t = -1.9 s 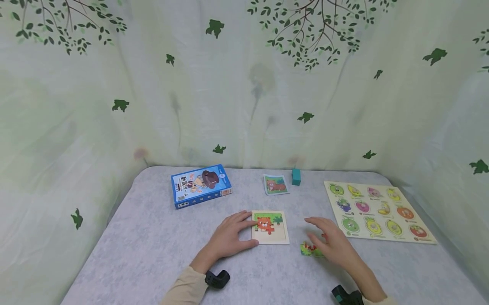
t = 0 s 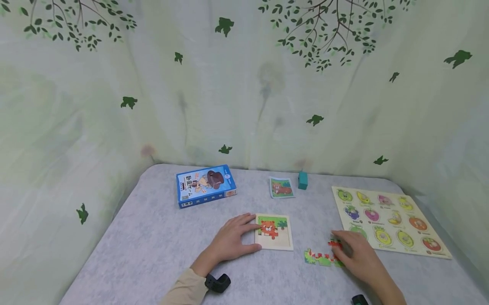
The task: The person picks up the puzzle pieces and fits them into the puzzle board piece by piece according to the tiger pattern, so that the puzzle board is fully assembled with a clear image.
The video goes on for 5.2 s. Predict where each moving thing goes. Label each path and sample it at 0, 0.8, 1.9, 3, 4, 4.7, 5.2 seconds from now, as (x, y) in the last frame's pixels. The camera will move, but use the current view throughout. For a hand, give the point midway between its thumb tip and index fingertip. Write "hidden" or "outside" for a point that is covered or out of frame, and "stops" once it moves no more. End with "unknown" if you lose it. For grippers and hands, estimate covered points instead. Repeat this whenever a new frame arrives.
orange tiger-body puzzle piece: (335, 243) (336, 244) (334, 241) (332, 239) (333, 236) (332, 235) (327, 231)

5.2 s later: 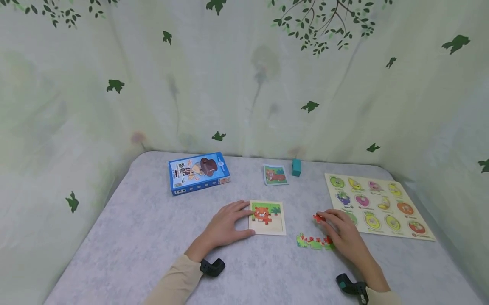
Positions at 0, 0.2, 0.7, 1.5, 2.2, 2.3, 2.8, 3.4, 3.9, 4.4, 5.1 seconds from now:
orange tiger-body puzzle piece: (319, 218) (314, 217) (303, 213) (295, 211) (285, 208) (281, 209) (277, 212) (277, 216) stops
right hand: (312, 220) (307, 218) (296, 214) (288, 212) (276, 209) (274, 209) (270, 212) (269, 215) (268, 217) (267, 219) (267, 221)

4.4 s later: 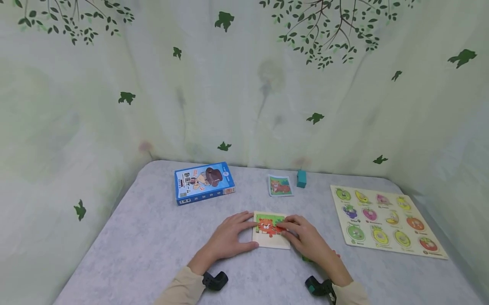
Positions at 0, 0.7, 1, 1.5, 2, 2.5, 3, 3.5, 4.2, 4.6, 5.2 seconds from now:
right hand: (272, 230) (271, 232) (271, 232) (272, 232) (272, 233) (272, 232) (272, 229) (277, 229) (285, 235) (288, 239) (292, 244)

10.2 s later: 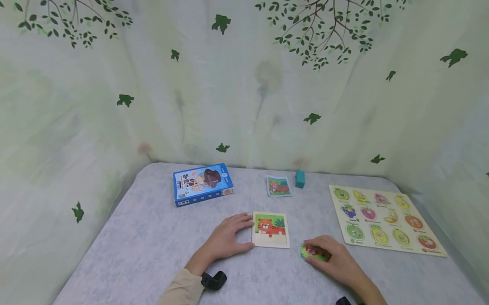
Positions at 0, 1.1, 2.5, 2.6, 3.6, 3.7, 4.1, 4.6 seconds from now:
green corner puzzle piece: (306, 251) (303, 250) (296, 240) (295, 240) (286, 237) (285, 236) (279, 236) (272, 237)
right hand: (297, 249) (294, 248) (287, 239) (286, 238) (279, 237) (277, 236) (272, 235) (265, 235)

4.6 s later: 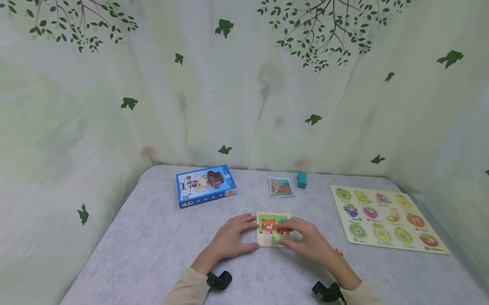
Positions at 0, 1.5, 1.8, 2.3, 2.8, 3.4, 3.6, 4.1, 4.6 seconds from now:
green corner puzzle piece: (277, 236) (265, 238) stops
right hand: (269, 235) (258, 241) stops

